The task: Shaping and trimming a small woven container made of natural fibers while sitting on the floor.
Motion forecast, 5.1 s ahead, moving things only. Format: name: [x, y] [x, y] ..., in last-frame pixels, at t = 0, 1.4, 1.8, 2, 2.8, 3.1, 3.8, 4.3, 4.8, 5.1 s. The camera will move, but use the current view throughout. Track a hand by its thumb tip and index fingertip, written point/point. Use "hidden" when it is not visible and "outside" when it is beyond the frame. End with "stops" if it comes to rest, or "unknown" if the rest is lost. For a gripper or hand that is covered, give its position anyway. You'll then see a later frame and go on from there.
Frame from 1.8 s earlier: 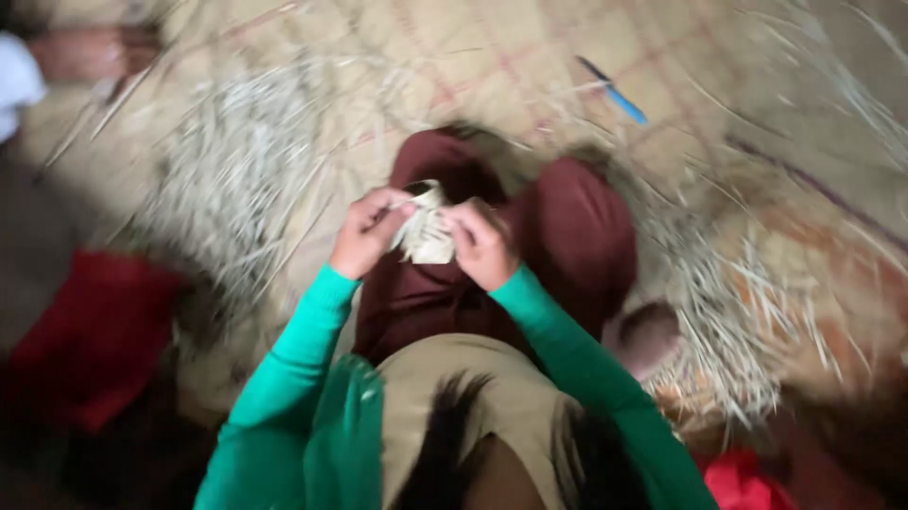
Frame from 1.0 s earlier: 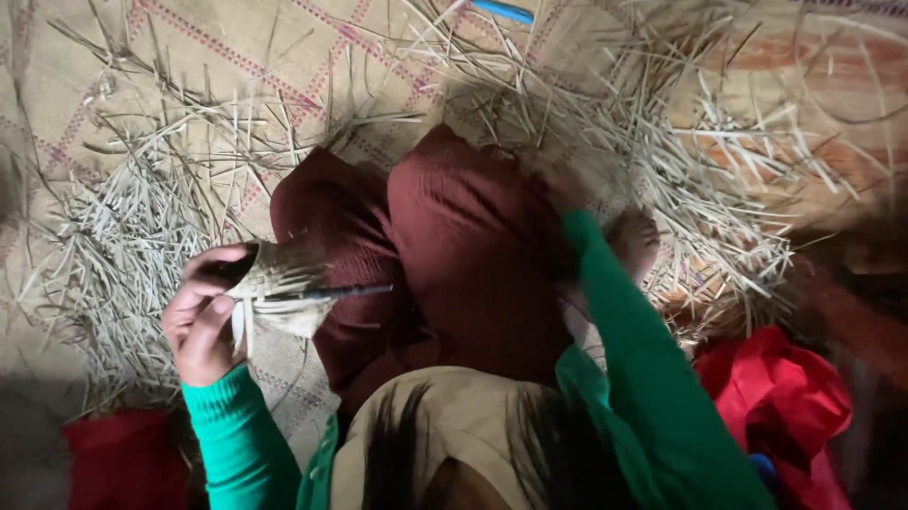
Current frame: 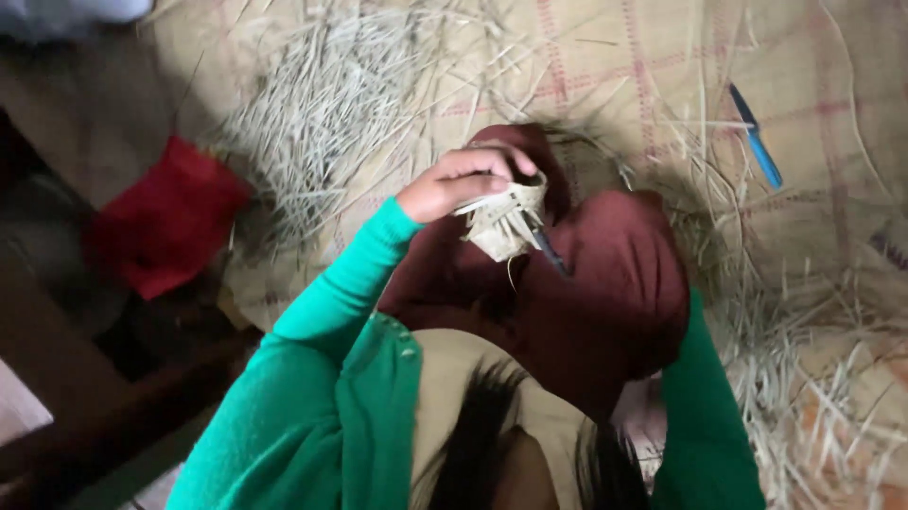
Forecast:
small woven fiber container: [506, 217] [456, 222] [456, 222] [458, 220] [462, 218] [476, 213] [475, 205] stops
black-handled scissors: hidden [525, 222] [531, 224] [534, 223] [549, 242] [512, 318] [515, 309] stops
thin dark weaving tool: [548, 249] [498, 237] [497, 237] [499, 235] [491, 215] [526, 228] [500, 217] stops
left hand: [504, 187]/[506, 195] [458, 198]/[474, 194] [463, 198]/[477, 190] [466, 196]/[477, 192] [459, 187]/[470, 183] [460, 180]/[470, 170] [462, 183]/[467, 176] [465, 190]/[469, 189] [460, 191]/[468, 183] [463, 196]/[469, 193]
right hand: [573, 205]/[577, 178] [552, 259]/[561, 231] [557, 259]/[567, 233] [560, 257]/[570, 234] [575, 273]/[580, 256] [568, 329]/[549, 312] [502, 225]/[498, 212] [507, 221]/[495, 202] stops

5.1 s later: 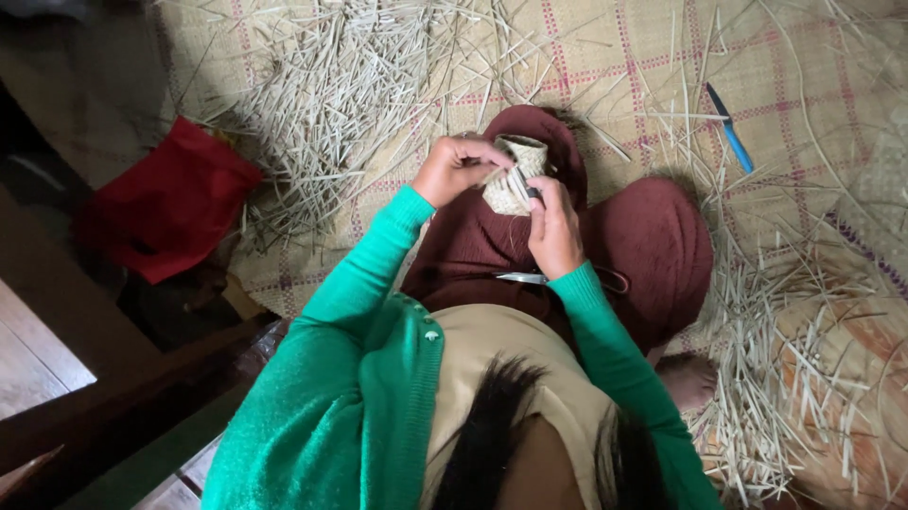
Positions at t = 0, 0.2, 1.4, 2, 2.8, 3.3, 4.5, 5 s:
thin dark weaving tool: [533, 193] [530, 191] [544, 220] [533, 177] hidden hidden hidden hidden
left hand: [501, 168]/[509, 164] [504, 149]/[504, 144] [520, 185]/[519, 178] [498, 158]/[501, 154] [501, 162]/[506, 159] [507, 160]/[512, 153] [504, 165]/[508, 161] [502, 167]/[508, 167]
right hand: [535, 200]/[528, 180] [531, 201]/[525, 180] [533, 181]/[529, 181] [528, 181]/[535, 176] [529, 175]/[541, 184] [532, 178]/[545, 185] [529, 183]/[541, 190] [524, 182]/[538, 190]

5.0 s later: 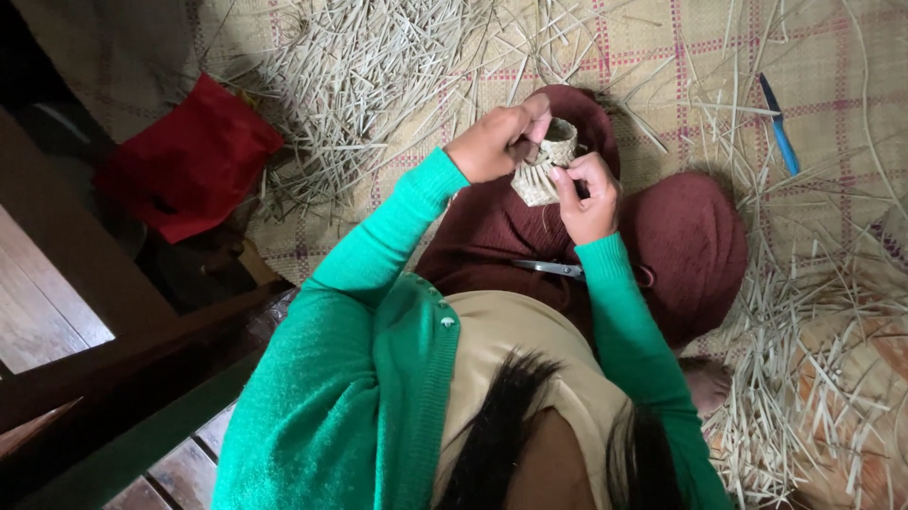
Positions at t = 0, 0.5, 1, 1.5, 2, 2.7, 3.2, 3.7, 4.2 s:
left hand: [533, 149]/[539, 150] [539, 151]/[540, 147] [534, 147]/[539, 147] [537, 171]/[550, 136] [548, 181]/[537, 148] [545, 144]/[543, 143] [533, 139]/[544, 130] [548, 155]/[548, 143] [556, 154]/[555, 139]
right hand: [552, 167]/[566, 176] [552, 169]/[565, 176] [557, 172]/[563, 168] [556, 170]/[559, 163] [567, 167]/[568, 160] stops

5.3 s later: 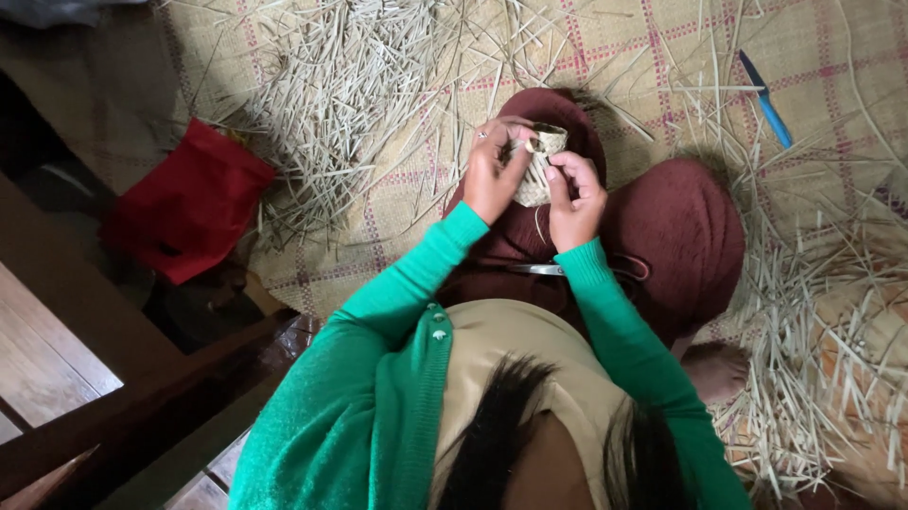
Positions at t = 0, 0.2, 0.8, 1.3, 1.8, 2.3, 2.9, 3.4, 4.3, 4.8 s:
thin dark weaving tool: hidden hidden hidden hidden [548, 175] [554, 179] [559, 181] [554, 183] [563, 181] [571, 182]
left hand: [531, 145]/[533, 139] [525, 149]/[527, 142] [532, 156]/[523, 142] [520, 162]/[534, 127] [540, 185]/[539, 148] [534, 174]/[528, 161] [529, 178]/[523, 167] [535, 178]/[528, 151] [534, 187]/[525, 158] [531, 173]/[521, 158]
right hand: [547, 169]/[549, 161] [543, 173]/[543, 166] [544, 177]/[540, 168] [550, 182]/[540, 169] [556, 192]/[535, 166] [560, 195]/[542, 174] [532, 180]/[542, 174] [536, 184]/[538, 186] [536, 186]/[543, 186] [545, 184]/[552, 186]

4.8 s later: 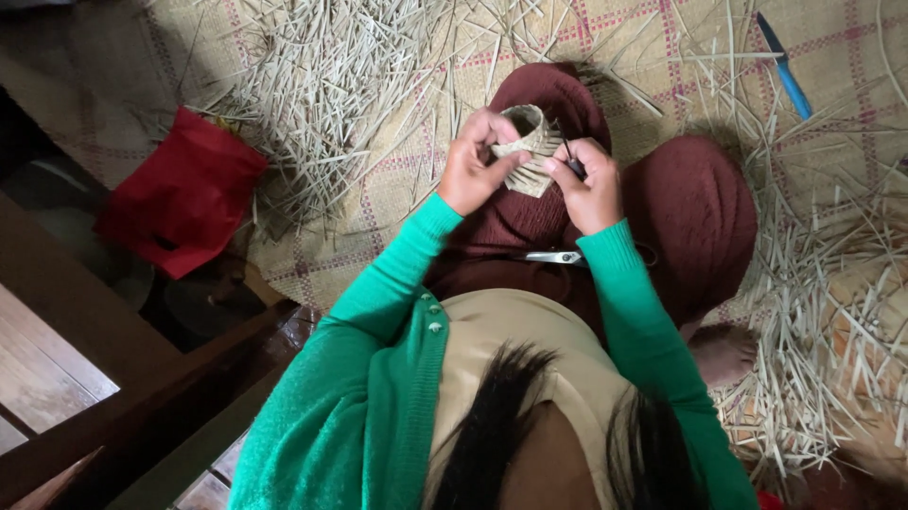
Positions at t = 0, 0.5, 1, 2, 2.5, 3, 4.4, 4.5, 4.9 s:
thin dark weaving tool: [573, 162] [572, 153] [572, 148] [574, 148] hidden hidden [534, 152] [537, 151] [544, 150]
left hand: [531, 155]/[520, 139] [507, 145]/[510, 132] [507, 139]/[509, 132] [512, 138]/[510, 129] [525, 124]/[516, 82] [519, 133]/[527, 130] [512, 136]/[523, 143] [516, 138]/[523, 131] [518, 138]/[526, 120]
right hand: [546, 165]/[554, 167] [555, 158]/[557, 158] [554, 154]/[555, 154] [555, 150]/[556, 149] [597, 139]/[596, 139] [549, 162]/[534, 155] [546, 162]/[523, 157] [549, 166]/[526, 157] [552, 169]/[524, 157]

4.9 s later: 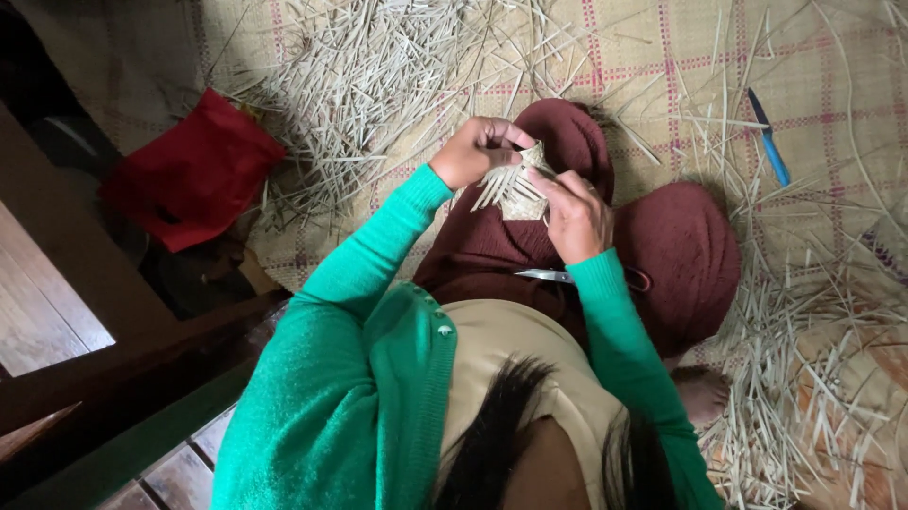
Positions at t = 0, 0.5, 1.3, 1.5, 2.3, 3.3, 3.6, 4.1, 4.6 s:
left hand: [519, 161]/[529, 145] [527, 162]/[535, 144] [511, 158]/[522, 134] [518, 187]/[530, 170] [514, 154]/[513, 152] [515, 161]/[523, 158] [521, 156]/[526, 148] [514, 173]/[523, 153] [515, 172]/[517, 166]
right hand: [550, 191]/[526, 177] [551, 181]/[538, 180] [543, 181]/[542, 177] [541, 182]/[542, 180] [541, 176]/[539, 167] [545, 179]/[547, 176] [543, 183]/[540, 180] [550, 188]/[536, 179] [553, 197]/[533, 182]

